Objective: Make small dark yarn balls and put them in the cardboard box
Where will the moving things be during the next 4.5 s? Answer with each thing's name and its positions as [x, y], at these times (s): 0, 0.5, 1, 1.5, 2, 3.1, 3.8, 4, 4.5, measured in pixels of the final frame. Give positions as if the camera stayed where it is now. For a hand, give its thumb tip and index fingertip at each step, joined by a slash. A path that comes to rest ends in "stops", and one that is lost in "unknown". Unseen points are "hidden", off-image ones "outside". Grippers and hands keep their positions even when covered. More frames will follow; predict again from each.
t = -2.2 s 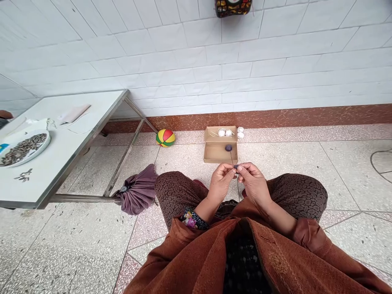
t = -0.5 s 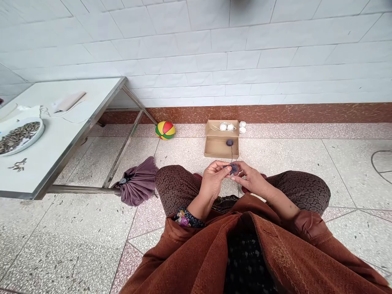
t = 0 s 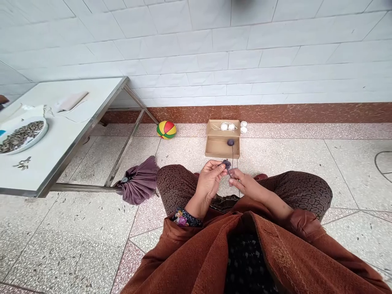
small dark yarn bundle: [227, 164] [238, 175] [228, 168] [232, 168] [238, 174] [228, 129] [230, 131] stops
left hand: [226, 166]/[220, 165] [238, 176]/[231, 174] [230, 171]/[224, 169] [234, 173]/[226, 169] [238, 179]/[233, 175] [229, 131]/[225, 130] [229, 133]/[227, 132] stops
right hand: [229, 180]/[225, 175] [234, 162]/[234, 167] [234, 172]/[230, 174] [233, 174]/[231, 177] [234, 164]/[232, 167] [228, 137]/[226, 140] [230, 139]/[227, 140] [234, 130]/[232, 133] [230, 138]/[231, 143]

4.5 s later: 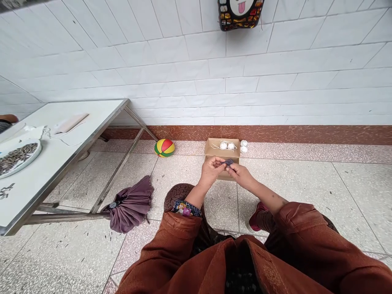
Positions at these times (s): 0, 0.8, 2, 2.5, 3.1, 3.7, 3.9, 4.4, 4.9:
small dark yarn bundle: [228, 163] [228, 164] [231, 166] [235, 171] [235, 174] [229, 171] [233, 171] [231, 169] [228, 168]
left hand: [227, 165]/[224, 162] [226, 167]/[223, 160] [230, 169]/[225, 161] [233, 173]/[229, 163] [233, 175]/[230, 164] [229, 173]/[226, 165] [229, 172]/[227, 163] [228, 171]/[227, 163] [226, 170]/[225, 164]
right hand: [227, 169]/[227, 174] [224, 178]/[223, 180] [226, 175]/[225, 179] [232, 164]/[230, 168] [233, 162]/[232, 166] [231, 167]/[229, 169] [229, 168]/[228, 172] [235, 162]/[232, 165] [232, 165]/[230, 168]

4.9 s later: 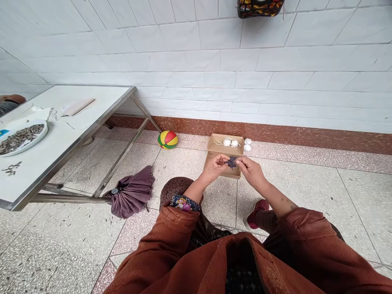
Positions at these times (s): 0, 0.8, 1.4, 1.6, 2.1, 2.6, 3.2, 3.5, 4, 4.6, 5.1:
right hand: [236, 162]/[234, 165] [238, 161]/[236, 165] [228, 170]/[229, 177] [228, 173]/[225, 174] [234, 164]/[232, 167] [233, 166]/[230, 167] [227, 174]/[226, 175] [236, 161]/[234, 165] [231, 170]/[228, 171] [228, 173]/[228, 175] [226, 174]/[226, 177]

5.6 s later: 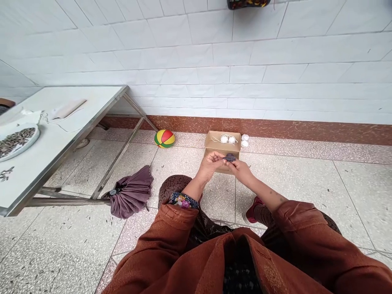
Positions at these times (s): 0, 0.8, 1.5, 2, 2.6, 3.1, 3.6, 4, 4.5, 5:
small dark yarn bundle: [228, 159] [225, 158] [226, 159] [231, 164] [227, 164] [228, 171] [221, 167] [224, 168] stops
left hand: [228, 161]/[223, 159] [224, 160]/[219, 155] [225, 161]/[220, 154] [227, 165]/[224, 157] [225, 167]/[224, 160] [228, 172]/[227, 163] [220, 169]/[221, 163] [221, 168]/[222, 165] [220, 167]/[220, 165] [226, 170]/[222, 166]
right hand: [226, 163]/[226, 168] [221, 171]/[222, 175] [221, 170]/[220, 173] [227, 159]/[227, 163] [229, 158]/[229, 162] [229, 163]/[227, 166] [225, 168]/[224, 170] [223, 164]/[225, 168] [223, 160]/[224, 164] [223, 161]/[224, 163]

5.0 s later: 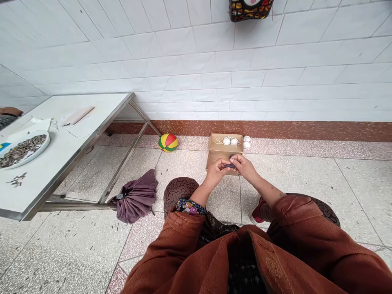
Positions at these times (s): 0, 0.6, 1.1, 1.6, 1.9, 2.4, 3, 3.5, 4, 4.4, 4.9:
small dark yarn bundle: [232, 166] [226, 165] [223, 162] [227, 162] [224, 165] [224, 163] [229, 165] [231, 166] [225, 167] [226, 161] [228, 161]
left hand: [233, 169]/[229, 165] [230, 169]/[223, 166] [226, 164]/[221, 162] [228, 166]/[224, 163] [229, 167]/[224, 165] [226, 164]/[222, 162] [229, 167]/[224, 161] [231, 169]/[226, 166] [230, 169]/[224, 167] [227, 165]/[221, 162] [228, 165]/[221, 163]
right hand: [230, 160]/[231, 162] [228, 162]/[228, 165] [225, 171]/[225, 173] [229, 165]/[228, 169] [228, 165]/[228, 167] [226, 172]/[225, 173] [229, 167]/[227, 169] [232, 160]/[231, 164] [228, 165]/[228, 168] [225, 173]/[225, 175] [228, 167]/[227, 169]

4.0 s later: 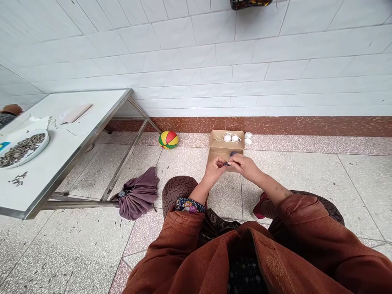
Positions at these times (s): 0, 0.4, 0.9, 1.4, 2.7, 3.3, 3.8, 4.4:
small dark yarn bundle: [225, 164] [226, 158] [228, 158] [231, 162] [226, 159] [229, 160] [236, 168] [230, 165]
right hand: [229, 163]/[228, 165] [225, 171]/[225, 173] [229, 165]/[227, 167] [233, 158]/[232, 161] [228, 167]/[227, 169] [229, 167]/[228, 169] [231, 158]/[232, 161] [228, 161]/[228, 164]

